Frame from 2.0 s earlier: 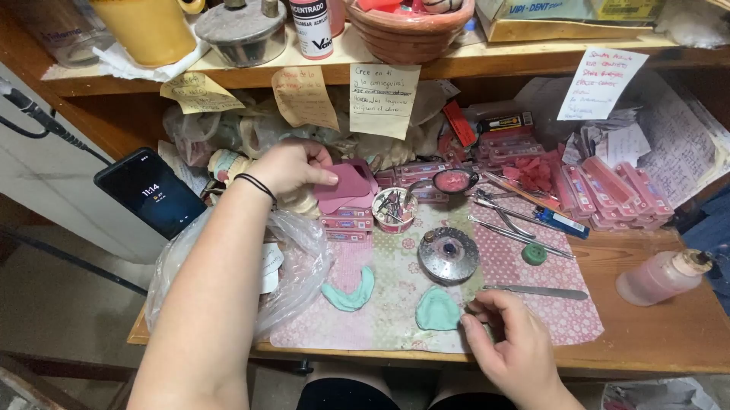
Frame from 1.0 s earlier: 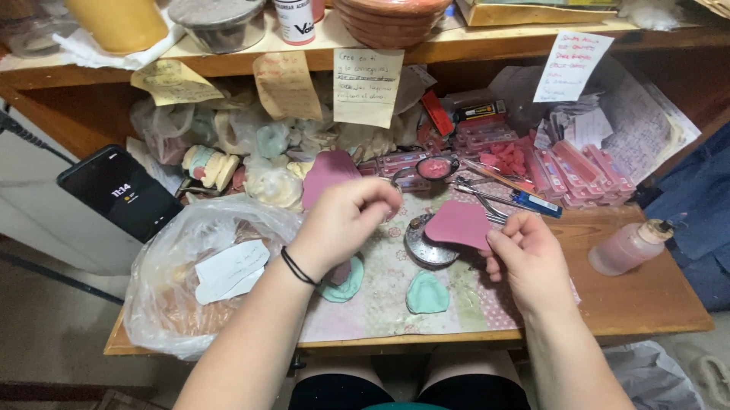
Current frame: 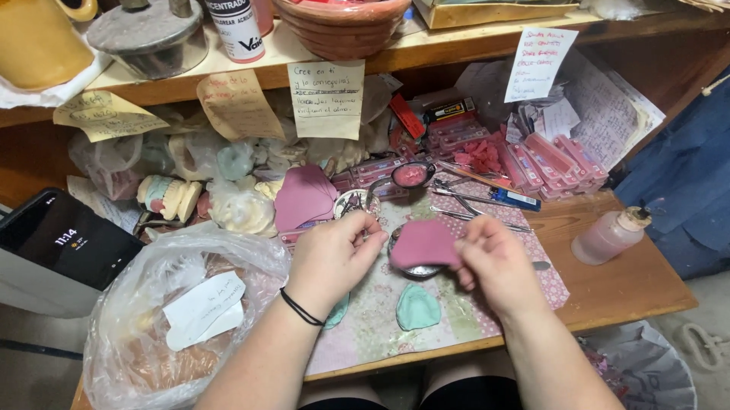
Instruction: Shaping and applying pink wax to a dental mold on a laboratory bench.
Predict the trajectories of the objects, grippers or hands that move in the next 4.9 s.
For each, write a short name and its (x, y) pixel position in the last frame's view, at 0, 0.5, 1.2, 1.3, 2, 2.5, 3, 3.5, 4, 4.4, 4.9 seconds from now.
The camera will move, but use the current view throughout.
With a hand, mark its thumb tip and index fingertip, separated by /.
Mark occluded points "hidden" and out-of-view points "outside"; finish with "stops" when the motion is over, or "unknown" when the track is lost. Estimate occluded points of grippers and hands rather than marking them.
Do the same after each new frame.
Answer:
pink wax sheet: (425, 245) (421, 250) (395, 235) (405, 244) (446, 227) (424, 244) (423, 247) (410, 246) (423, 243) (434, 244) (434, 247)
left hand: (379, 236)/(375, 236) (396, 253)/(387, 266) (372, 236)/(366, 257) (382, 247)/(382, 263) (385, 233)/(365, 257) (388, 235)/(368, 258) (393, 242)/(378, 258) (382, 245)/(381, 261) (392, 248)/(390, 253) (390, 251)/(391, 243) (375, 231)/(373, 224)
right hand: (457, 244)/(468, 239) (453, 250)/(466, 244) (457, 244)/(465, 243) (460, 241)/(460, 245) (472, 238)/(485, 231) (452, 250)/(465, 242) (452, 253)/(465, 245) (454, 247)/(467, 244) (473, 236)/(458, 242) (464, 245)/(472, 231) (461, 250)/(471, 240)

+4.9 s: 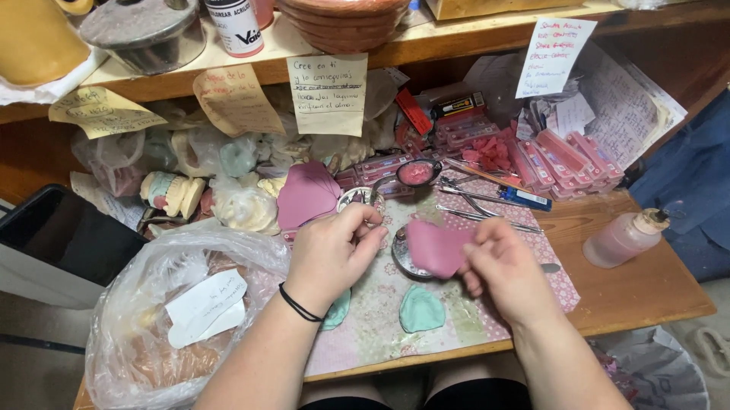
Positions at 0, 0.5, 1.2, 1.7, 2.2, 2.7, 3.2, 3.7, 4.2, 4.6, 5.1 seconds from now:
pink wax sheet: (439, 247) (449, 237) (435, 255) (402, 253) (413, 259) (433, 245) (457, 224) (423, 258) (413, 250) (408, 247) (428, 262)
left hand: (378, 231)/(376, 223) (380, 234)/(374, 228) (388, 242)/(377, 246) (375, 238)/(378, 255) (385, 239)/(384, 255) (400, 260)/(401, 255) (381, 234)/(374, 232) (381, 234)/(371, 230) (391, 249)/(392, 261) (389, 243)/(390, 260) (390, 247)/(395, 246)
right hand: (466, 250)/(478, 241) (480, 239)/(492, 233) (465, 252)/(476, 244) (454, 255)/(466, 249) (459, 252)/(469, 248) (466, 253)/(474, 237) (487, 239)/(497, 231) (456, 267)/(467, 254) (455, 261)/(463, 251) (464, 254)/(473, 247) (479, 243)/(464, 245)

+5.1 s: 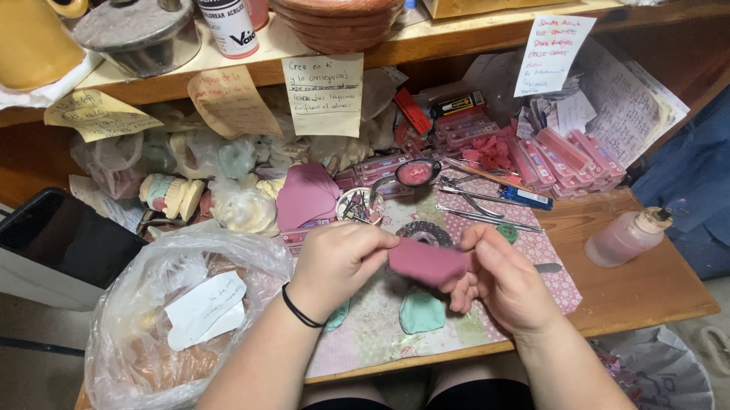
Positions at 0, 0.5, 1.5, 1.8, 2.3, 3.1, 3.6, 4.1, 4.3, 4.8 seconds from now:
pink wax sheet: (428, 262) (433, 254) (443, 242) (420, 274) (397, 247) (429, 253) (442, 238) (447, 233) (430, 248) (406, 246)
left hand: (390, 247)/(395, 246) (382, 237)/(383, 225) (383, 236)/(378, 227) (394, 252)/(397, 268) (374, 227)/(370, 250) (396, 259)/(398, 256) (381, 236)/(371, 235) (380, 235)/(368, 232) (382, 236)/(368, 234) (385, 238)/(385, 257)
right hand: (480, 243)/(464, 245) (461, 254)/(473, 245) (472, 246)/(484, 240) (451, 265)/(463, 256) (459, 252)/(472, 248) (460, 263)/(466, 247) (471, 247)/(482, 240) (475, 242)/(487, 238) (463, 254)/(473, 248) (456, 258)/(466, 252)

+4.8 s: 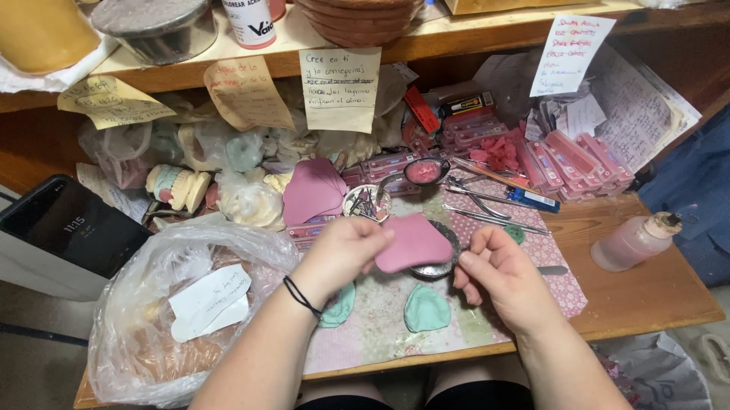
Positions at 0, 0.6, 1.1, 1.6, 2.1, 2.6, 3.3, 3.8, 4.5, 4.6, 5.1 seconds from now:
pink wax sheet: (412, 244) (416, 245) (436, 262) (454, 240) (445, 244) (431, 264) (403, 243) (414, 245) (450, 228) (449, 229) (432, 247)
left hand: (391, 235)/(390, 254) (393, 241)/(395, 253) (404, 252)/(396, 251) (390, 233)/(391, 229) (390, 230)/(387, 227) (402, 247)/(393, 250) (375, 224)/(377, 246) (384, 228)/(384, 244) (395, 254)/(390, 244) (392, 248)/(382, 240) (388, 235)/(369, 235)
right hand: (462, 257)/(472, 251) (467, 249)/(477, 249) (467, 260)/(470, 243) (483, 243)/(494, 233) (473, 249)/(485, 242) (456, 263)/(470, 251) (464, 253)/(476, 244) (466, 252)/(476, 247) (485, 237)/(499, 233) (484, 239)/(497, 234) (466, 254)/(478, 247)

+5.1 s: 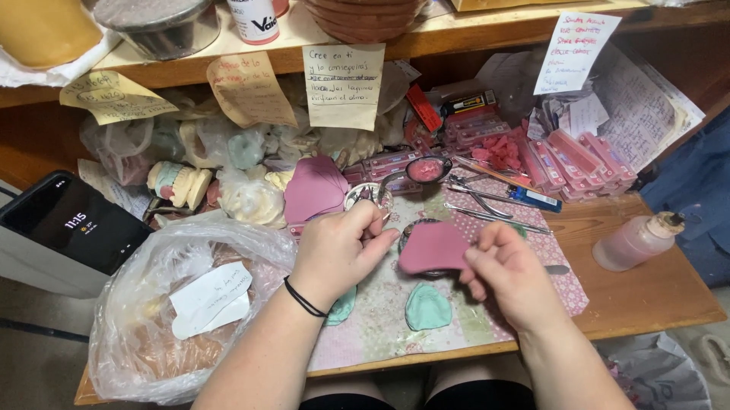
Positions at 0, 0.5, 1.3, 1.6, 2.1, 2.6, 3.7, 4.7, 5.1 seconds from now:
pink wax sheet: (435, 247) (428, 249) (406, 237) (440, 264) (443, 230) (428, 238) (442, 229) (453, 240) (432, 222)
left hand: (391, 234)/(372, 235) (403, 250)/(403, 259) (386, 237)/(392, 247) (410, 266)/(407, 260) (391, 237)/(395, 223) (393, 230)/(395, 219) (407, 240)/(399, 243) (416, 251)/(414, 251) (397, 235)/(391, 235)
right hand: (468, 254)/(481, 247) (461, 256)/(476, 249) (469, 251)/(477, 246) (484, 244)/(460, 243) (477, 235)/(492, 231) (461, 240)/(477, 234) (472, 235)/(477, 238) (493, 246)/(499, 243) (472, 236)/(480, 238)

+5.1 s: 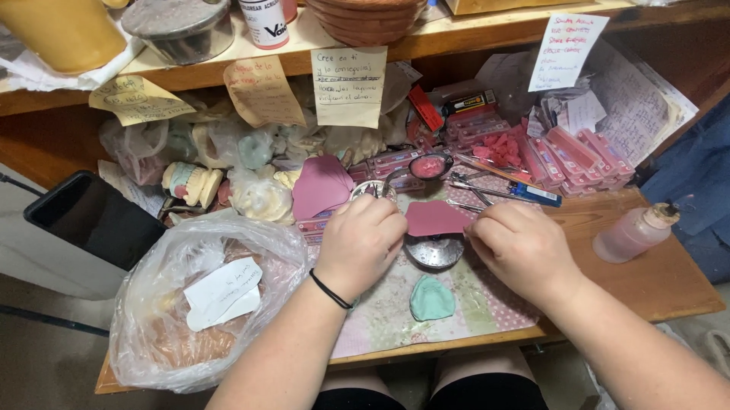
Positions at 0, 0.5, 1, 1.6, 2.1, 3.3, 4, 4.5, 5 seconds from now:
pink wax sheet: (435, 219) (422, 226) (421, 227) (424, 234) (423, 222) (427, 221) (428, 240) (428, 221) (463, 224)
left hand: (400, 231)/(395, 231) (391, 226)/(391, 228) (389, 226)/(393, 230) (395, 225)/(393, 209) (395, 214)/(406, 192) (397, 227)/(389, 228) (399, 226)/(397, 216) (400, 219)/(410, 197) (442, 268)/(431, 235)
right hand: (473, 232)/(481, 234) (458, 246)/(461, 247) (460, 242)/(461, 244) (452, 228)/(460, 215) (456, 231)/(456, 211) (462, 238)/(468, 240) (456, 228)/(472, 215) (463, 230)/(459, 219) (498, 222)/(497, 218)

